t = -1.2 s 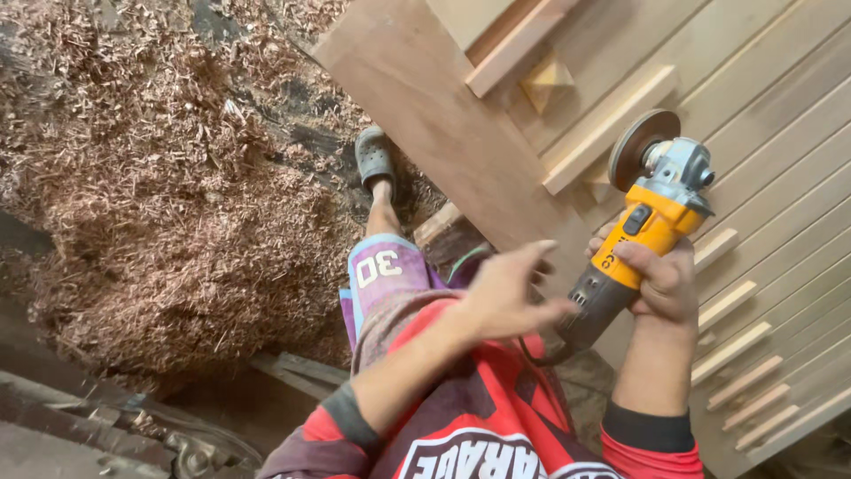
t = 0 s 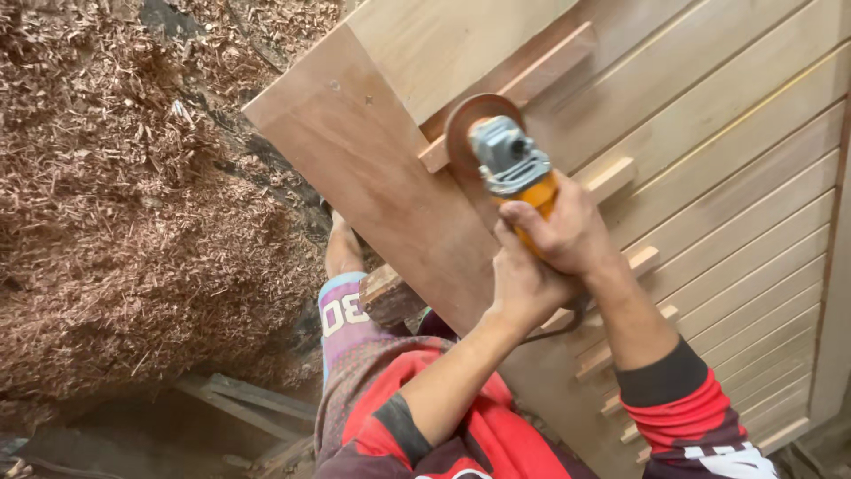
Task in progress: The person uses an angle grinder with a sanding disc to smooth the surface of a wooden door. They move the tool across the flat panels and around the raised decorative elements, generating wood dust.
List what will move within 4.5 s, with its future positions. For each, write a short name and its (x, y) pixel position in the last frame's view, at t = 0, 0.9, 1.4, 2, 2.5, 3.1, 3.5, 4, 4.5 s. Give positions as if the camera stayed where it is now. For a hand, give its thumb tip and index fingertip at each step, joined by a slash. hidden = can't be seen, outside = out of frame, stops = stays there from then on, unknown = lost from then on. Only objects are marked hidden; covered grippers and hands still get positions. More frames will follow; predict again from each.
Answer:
yellow angle grinder: (523, 193) (508, 208) (509, 205) (551, 172) (633, 122) (628, 126) (495, 203) (554, 174) (534, 191)
left hand: (586, 262)/(519, 213) (568, 282)/(514, 236) (571, 272)/(521, 224) (597, 252)/(534, 192) (649, 218)/(593, 155) (642, 221)/(588, 159) (554, 272)/(512, 233) (589, 256)/(539, 198) (600, 250)/(549, 200)
right hand: (506, 205)/(520, 179) (488, 228)/(507, 200) (501, 217)/(520, 187) (537, 177)/(548, 172) (632, 109)/(615, 127) (630, 111)/(608, 134) (481, 219)/(509, 185) (543, 185)/(555, 161) (521, 214)/(537, 183)

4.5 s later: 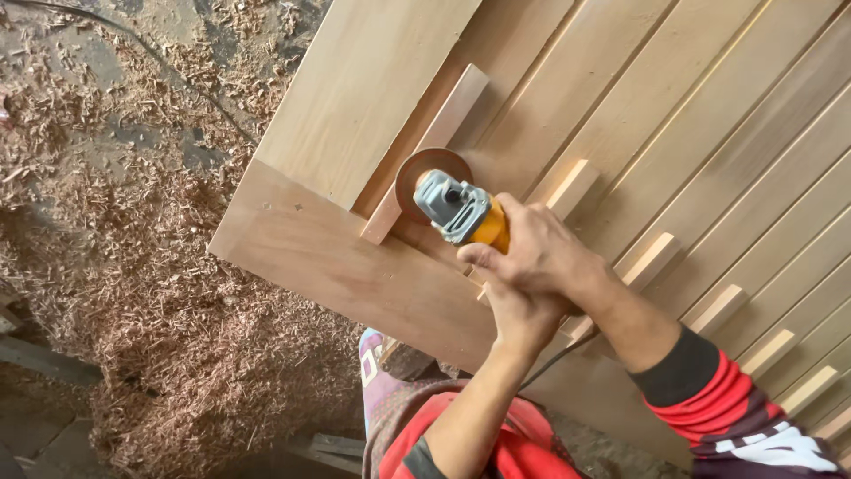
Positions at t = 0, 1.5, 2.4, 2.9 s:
yellow angle grinder: (483, 226) (617, 139) outside outside
left hand: (570, 266)/(505, 229) (635, 242)/(574, 154) outside outside
right hand: (466, 257)/(491, 214) (633, 110)/(597, 108) outside/(575, 466) outside

